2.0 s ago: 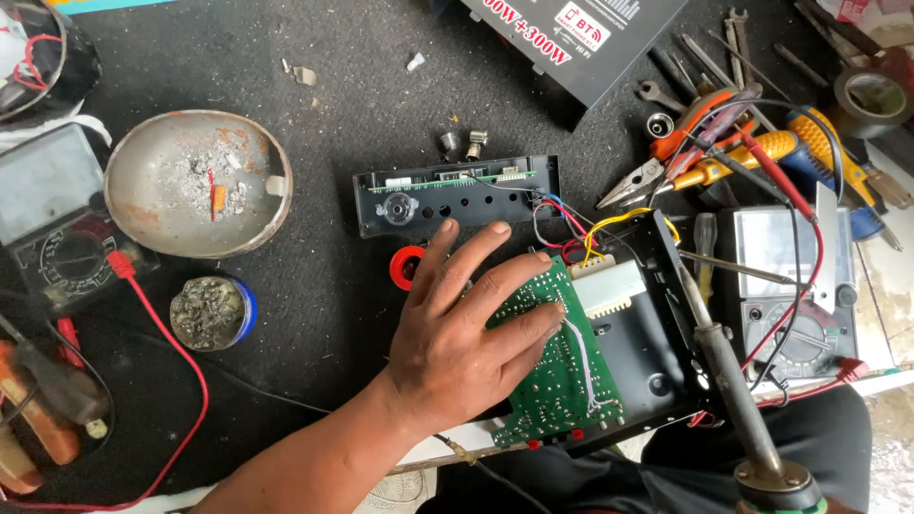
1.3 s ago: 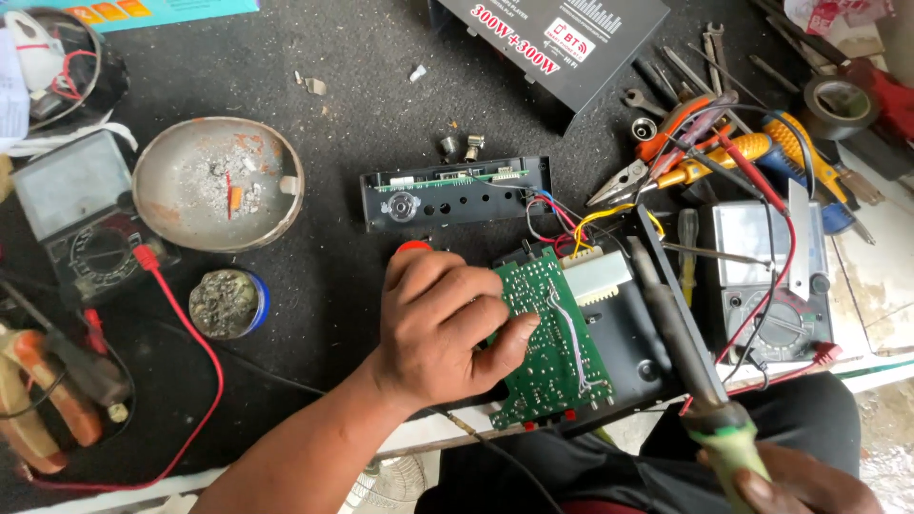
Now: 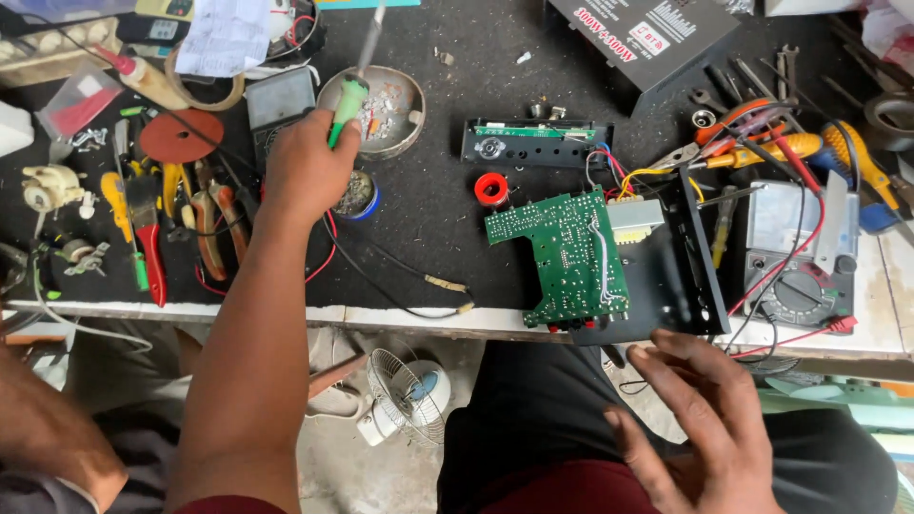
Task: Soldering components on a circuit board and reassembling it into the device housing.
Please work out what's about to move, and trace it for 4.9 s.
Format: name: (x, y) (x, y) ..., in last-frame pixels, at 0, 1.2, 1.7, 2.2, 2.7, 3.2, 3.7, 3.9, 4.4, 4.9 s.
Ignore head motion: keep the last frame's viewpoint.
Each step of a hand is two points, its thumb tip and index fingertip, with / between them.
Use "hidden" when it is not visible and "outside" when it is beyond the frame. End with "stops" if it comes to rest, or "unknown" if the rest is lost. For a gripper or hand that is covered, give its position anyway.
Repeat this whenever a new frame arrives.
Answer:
green circuit board: (571, 257) (580, 255) (631, 276) (681, 458) (698, 471) (700, 484) (706, 488) (708, 487) (710, 483) (717, 485)
left hand: (353, 122)/(336, 149) (531, 235)/(538, 192) (577, 232)/(576, 189) (620, 431)/(647, 398) (648, 443)/(668, 405) (655, 454)/(675, 419) (664, 459)/(681, 420) (666, 461)/(685, 421) (660, 466)/(687, 424) (666, 468)/(691, 426)
right hand: (618, 410)/(638, 350) (617, 301)/(625, 274) (696, 324)/(684, 298) (758, 429)/(733, 400) (689, 454)/(699, 420) (698, 457)/(695, 435) (706, 463)/(698, 446) (711, 466)/(698, 448) (710, 476)/(718, 448) (722, 486)/(708, 463)

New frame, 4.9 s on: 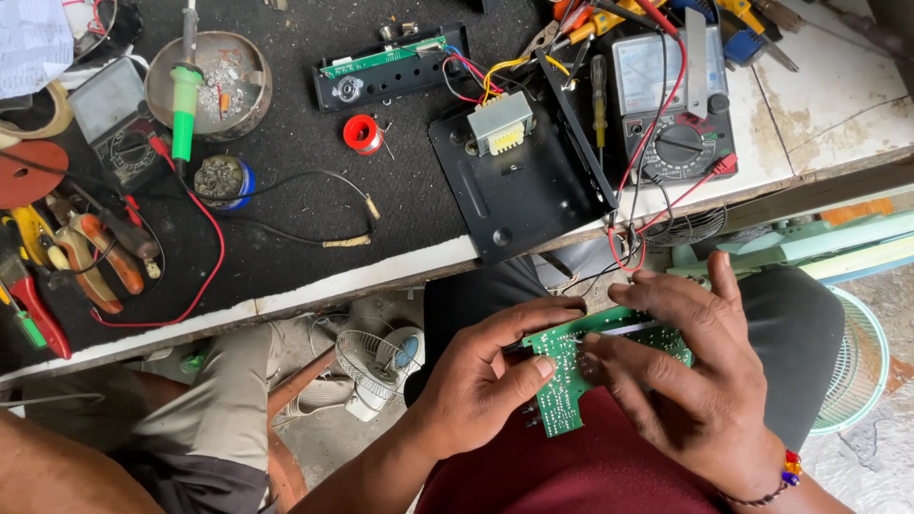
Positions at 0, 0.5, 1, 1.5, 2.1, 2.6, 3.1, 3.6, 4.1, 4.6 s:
green circuit board: (591, 360) (591, 362) (591, 356) (593, 357) (596, 358) (598, 362) (599, 364) (603, 360) (578, 332) (551, 299)
left hand: (556, 359)/(577, 312) (557, 363)/(581, 315) (555, 366)/(578, 321) (555, 365)/(576, 315) (555, 358)/(576, 312) (560, 363)/(579, 314) (566, 370)/(585, 321) (566, 366)/(586, 317) (543, 337)/(565, 291) (524, 310)/(549, 264)
right hand: (609, 359)/(593, 342) (610, 365)/(591, 348) (607, 357)/(609, 334) (613, 363)/(600, 346) (624, 344)/(618, 317) (611, 354)/(598, 345) (610, 373)/(600, 358) (608, 371)/(599, 357) (585, 352)/(572, 329) (567, 313)/(552, 295)

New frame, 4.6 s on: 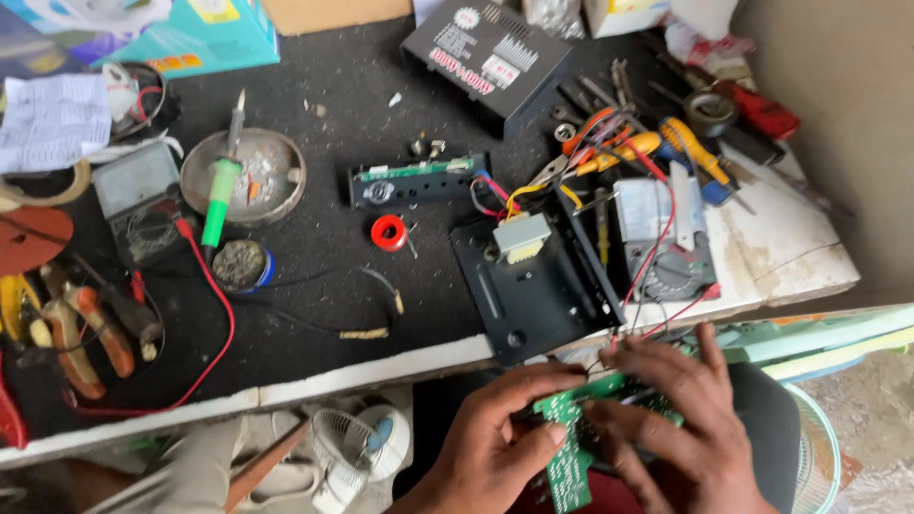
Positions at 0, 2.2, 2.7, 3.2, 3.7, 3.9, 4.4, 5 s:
green circuit board: (588, 417) (548, 327) (565, 344) (584, 382) (544, 399) (523, 425) (551, 457) (530, 467)
left hand: (561, 425)/(583, 381) (470, 350)/(481, 313) (483, 351)/(499, 317) (514, 370)/(530, 332) (525, 401)/(514, 357) (501, 415)/(493, 386) (525, 452)/(518, 426) (507, 463)/(501, 439)

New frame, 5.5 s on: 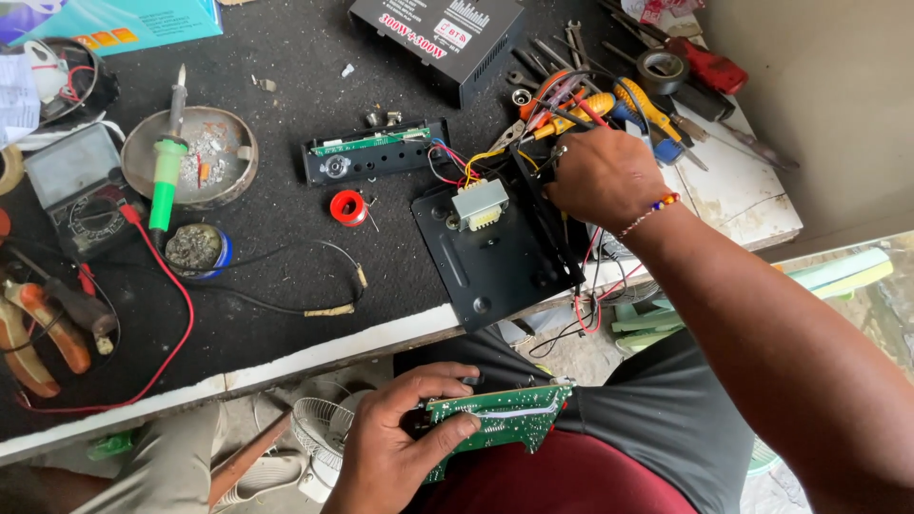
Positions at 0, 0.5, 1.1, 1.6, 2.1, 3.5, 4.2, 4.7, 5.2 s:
green circuit board: (496, 421) (490, 421) (484, 403) (516, 381) (625, 438) (639, 386) (650, 384) stops
clear and yellow tester screwdriver: (563, 213) (566, 196) (785, 130) (744, 415) (788, 505) (711, 498) (707, 494) (713, 494) (715, 498)
left hand: (475, 417)/(468, 395) (466, 421)/(459, 396) (458, 406)/(449, 379) (478, 387)/(466, 351) (588, 441)/(587, 402) (602, 416)/(592, 379) (609, 419)/(601, 381) (615, 424)/(611, 386) (618, 424)/(616, 395)
right hand: (550, 183)/(576, 181) (556, 163)/(572, 158) (826, 129)/(829, 106) (730, 383)/(668, 405) (716, 504)/(730, 484) (646, 462)/(643, 439) (652, 474)/(647, 445) (654, 472)/(651, 449) (649, 469)/(650, 453)

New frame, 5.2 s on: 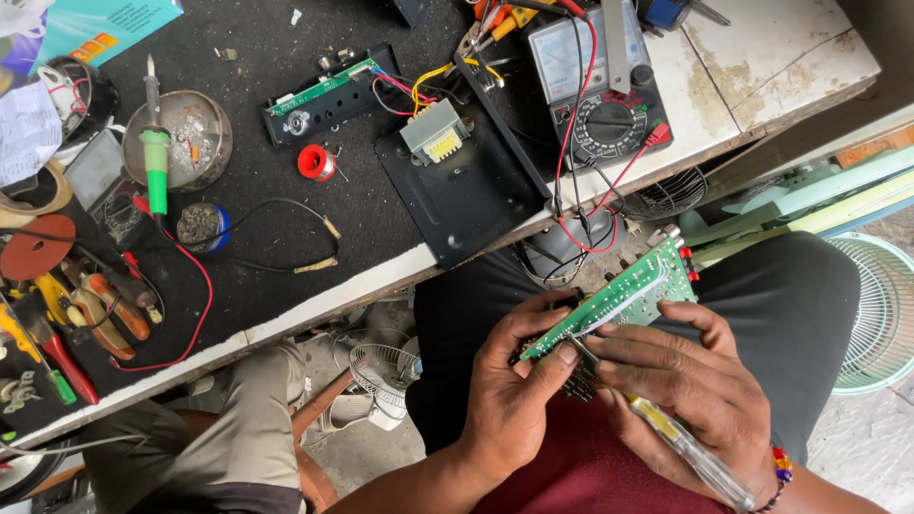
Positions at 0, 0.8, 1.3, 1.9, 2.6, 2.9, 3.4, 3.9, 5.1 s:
clear and yellow tester screwdriver: (665, 425) (654, 430) (668, 418) (654, 434) (648, 441) (649, 441) (648, 443) (662, 440) (644, 434)
left hand: (569, 352)/(566, 321) (563, 349)/(561, 320) (572, 347)/(567, 310) (567, 347)/(565, 312) (564, 349)/(562, 315) (565, 347)/(562, 314) (560, 348)/(557, 317) (556, 341)/(554, 307) (557, 350)/(554, 316)
right hand: (600, 397)/(598, 381) (593, 400)/(590, 382) (608, 392)/(608, 378) (601, 411)/(589, 386) (600, 416)/(586, 396) (599, 412)/(586, 393) (596, 414)/(582, 391) (603, 414)/(605, 398) (596, 401)/(588, 376)

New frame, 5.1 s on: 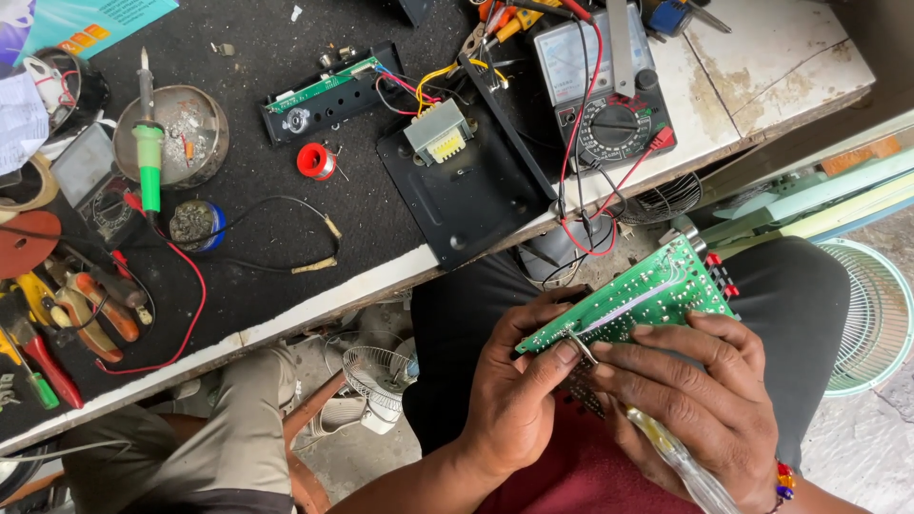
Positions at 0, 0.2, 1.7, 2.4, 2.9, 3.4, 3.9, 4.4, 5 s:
right hand: (607, 401)/(599, 376) (605, 398)/(598, 380) (606, 402)/(606, 388) (606, 400)/(607, 386) (604, 396)/(607, 383) (607, 396)/(605, 382) (609, 402)/(608, 390) (609, 403)/(611, 392) (604, 404)/(602, 391)

